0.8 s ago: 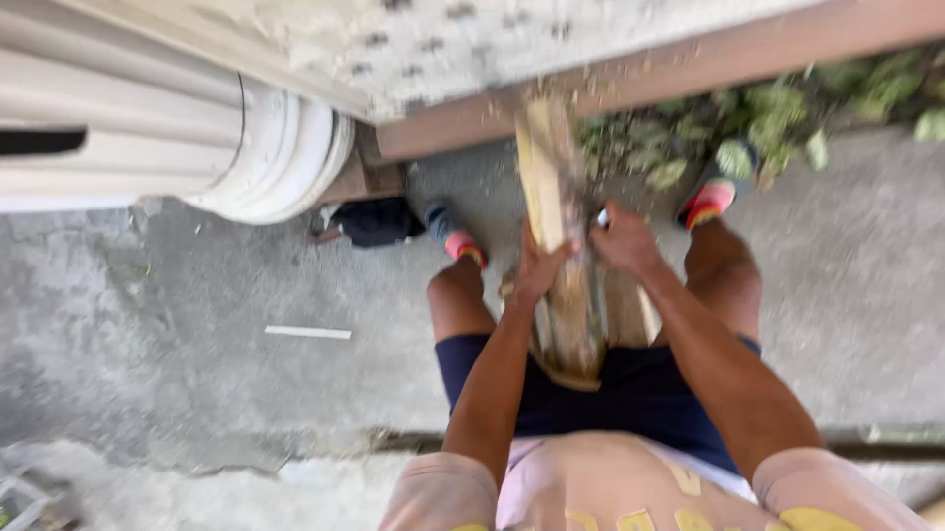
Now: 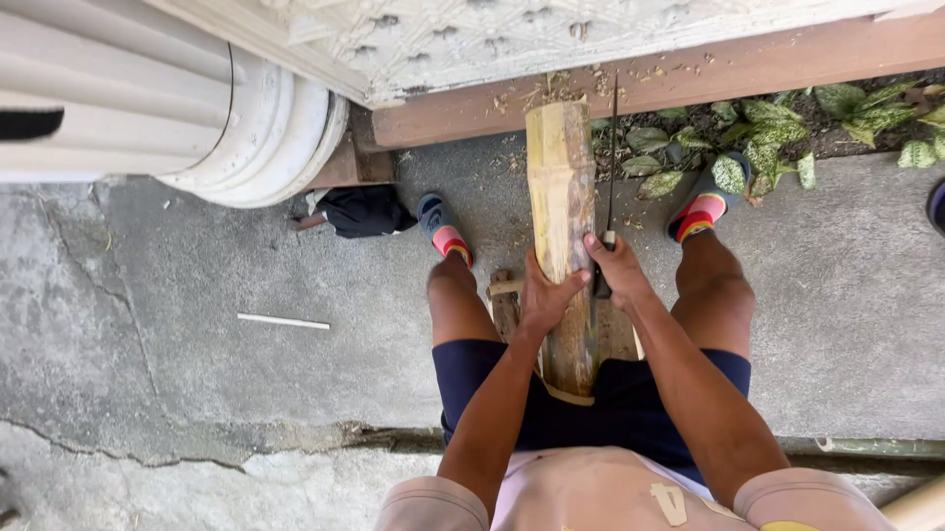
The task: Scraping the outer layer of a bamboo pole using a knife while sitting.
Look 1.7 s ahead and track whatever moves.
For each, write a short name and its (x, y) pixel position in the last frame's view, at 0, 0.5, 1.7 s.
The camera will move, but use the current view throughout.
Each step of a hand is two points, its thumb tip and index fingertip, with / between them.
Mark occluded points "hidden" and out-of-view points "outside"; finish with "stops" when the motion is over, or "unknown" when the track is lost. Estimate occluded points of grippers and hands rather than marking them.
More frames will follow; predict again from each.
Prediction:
thick bamboo pole: (564, 248) (564, 226) (568, 229)
long dark-bladed knife: (611, 189) (603, 158) (547, 170)
left hand: (589, 277)/(541, 247) (598, 260)/(530, 240) (601, 246)/(525, 224)
right hand: (588, 235)/(592, 242) (601, 241)/(630, 239) (624, 209)/(637, 205)

